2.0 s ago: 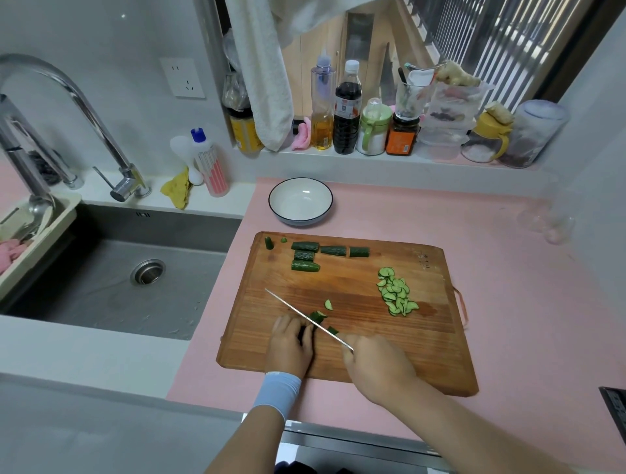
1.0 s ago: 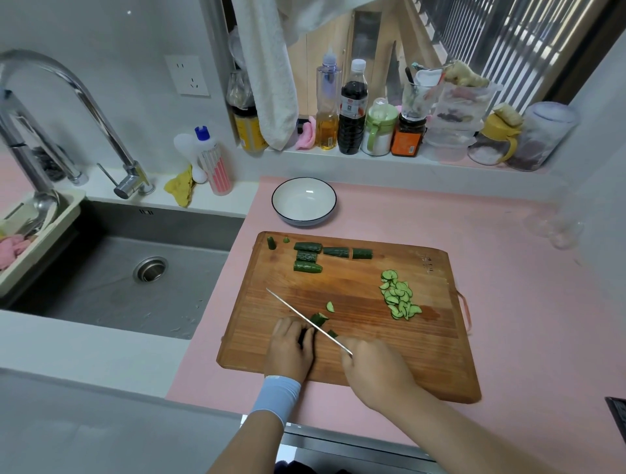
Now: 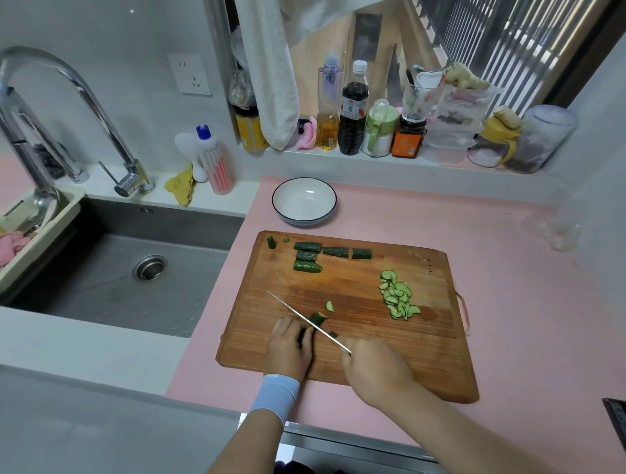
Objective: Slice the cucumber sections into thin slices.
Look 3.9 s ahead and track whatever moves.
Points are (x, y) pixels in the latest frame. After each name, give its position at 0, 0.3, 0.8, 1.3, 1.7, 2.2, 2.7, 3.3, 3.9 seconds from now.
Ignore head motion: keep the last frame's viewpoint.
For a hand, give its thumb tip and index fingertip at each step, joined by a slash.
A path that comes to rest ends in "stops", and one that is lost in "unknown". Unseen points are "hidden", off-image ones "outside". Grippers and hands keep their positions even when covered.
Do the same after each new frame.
right hand: (347, 348)/(341, 355) (349, 351)/(340, 354) (344, 348)/(343, 363) (350, 351)/(354, 369) (346, 349)/(349, 366) (348, 350)/(350, 365) (344, 347)/(350, 365) (347, 350)/(355, 370) (342, 346)/(342, 360)

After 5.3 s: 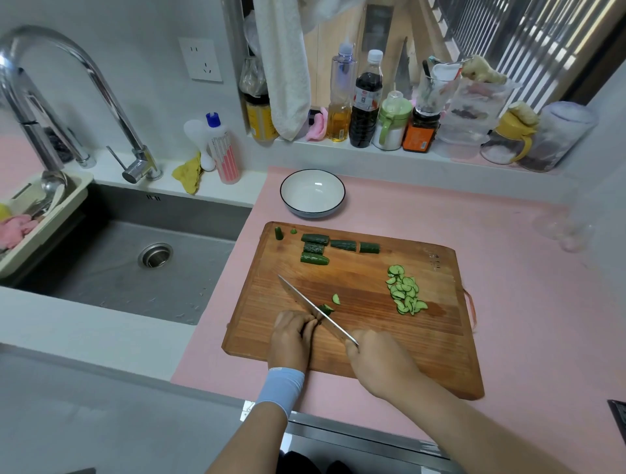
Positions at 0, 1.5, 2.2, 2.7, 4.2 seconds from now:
steel cleaver with dark handle: (327, 318) (365, 302) (351, 295) (346, 289) (419, 281)
left hand: (312, 322)/(311, 323) (344, 294)/(344, 279) (321, 260)/(326, 267) (297, 270)/(320, 277) (388, 300)/(377, 267)
right hand: (351, 339)/(356, 359) (399, 338)/(382, 315) (389, 302)/(369, 290) (381, 302)/(371, 297) (449, 316)/(431, 302)

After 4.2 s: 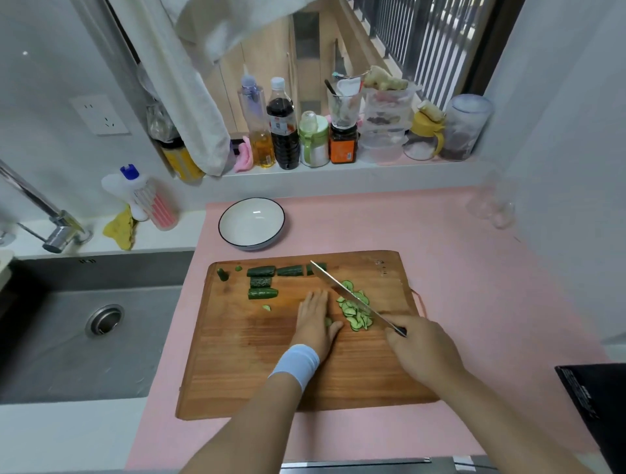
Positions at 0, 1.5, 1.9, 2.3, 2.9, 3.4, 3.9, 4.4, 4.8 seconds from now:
steel cleaver with dark handle: (358, 300) (368, 287) (362, 285) (352, 278) (352, 277) (357, 278) (344, 279) (339, 285) (311, 322)
pile of thin cucumber slices: (355, 308) (358, 306) (359, 305) (356, 304) (354, 304) (356, 304) (338, 306) (338, 304) (332, 301)
left hand: (340, 320)/(324, 289) (346, 320)/(339, 298) (337, 307)/(340, 294) (334, 307)/(337, 298) (350, 308)/(342, 292) (345, 301)/(335, 304) (309, 313)/(297, 304) (330, 312)/(326, 307) (258, 310)/(265, 299)
right hand: (391, 329)/(373, 318) (395, 318)/(378, 306) (389, 314)/(372, 301) (380, 309)/(363, 300) (378, 307)/(365, 295) (382, 309)/(367, 296) (368, 306)/(363, 318) (362, 312)/(360, 325) (331, 344)/(326, 362)

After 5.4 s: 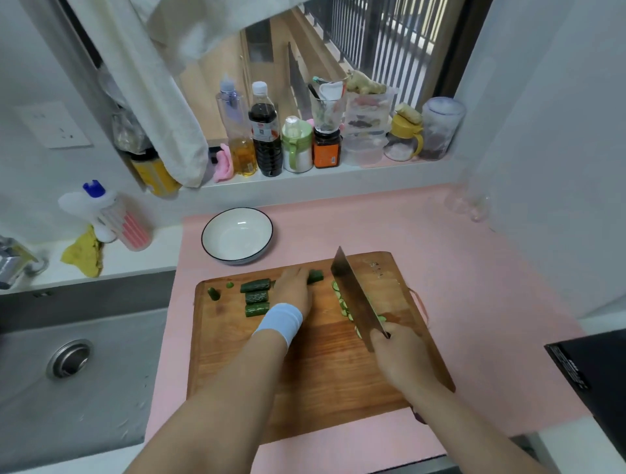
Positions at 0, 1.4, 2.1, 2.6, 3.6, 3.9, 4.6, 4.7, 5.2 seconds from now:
steel cleaver with dark handle: (360, 305) (315, 352) (315, 358) (305, 342) (304, 348) (303, 351) (309, 353) (304, 352) (307, 357)
green cucumber section: (314, 277) (296, 355) (295, 361) stops
left hand: (304, 284)/(306, 266) (298, 356)/(298, 355) stops
right hand: (377, 328)/(369, 349) (340, 367)/(332, 370) (342, 371)/(328, 359) (334, 358)/(332, 375) (330, 361)/(319, 357) (330, 363)/(321, 364) (335, 366)/(332, 377) (332, 364)/(326, 369) (337, 369)/(323, 364)

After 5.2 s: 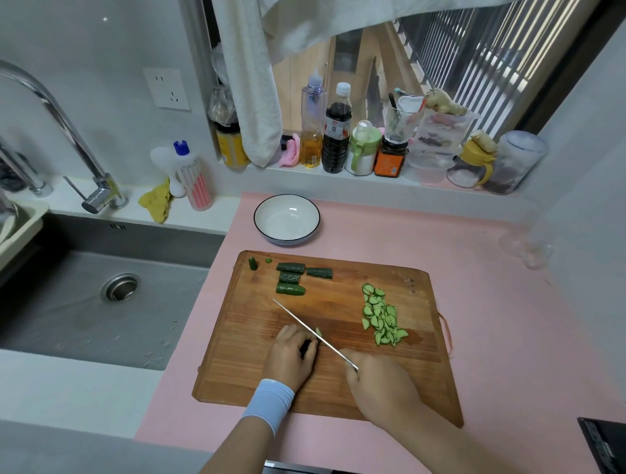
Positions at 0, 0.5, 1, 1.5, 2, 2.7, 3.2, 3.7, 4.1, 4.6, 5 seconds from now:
right hand: (349, 361)/(337, 353) (343, 356)/(335, 358) (351, 364)/(341, 363) (349, 361)/(346, 369) (353, 367)/(345, 363) (347, 364)/(346, 374) (348, 365)/(354, 383) (347, 366)/(340, 375) (350, 371)/(354, 392) (345, 369)/(340, 379) (352, 375)/(350, 388)

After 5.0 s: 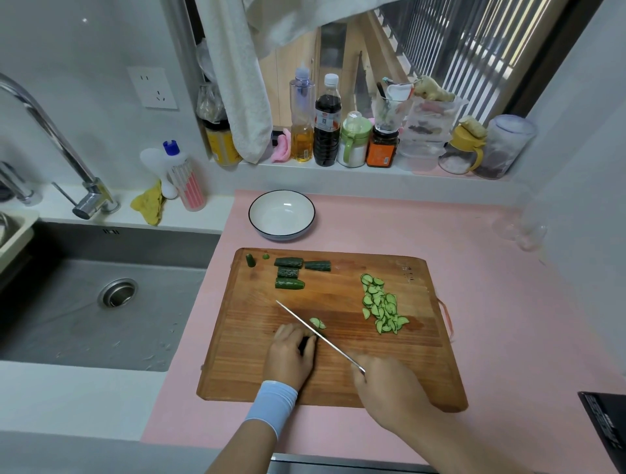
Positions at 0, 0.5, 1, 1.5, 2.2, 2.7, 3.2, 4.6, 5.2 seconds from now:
right hand: (355, 363)/(354, 376) (346, 354)/(346, 367) (356, 364)/(353, 379) (352, 361)/(359, 381) (355, 365)/(363, 384) (358, 370)/(360, 387) (355, 369)/(360, 388) (346, 364)/(347, 377) (353, 369)/(360, 392)

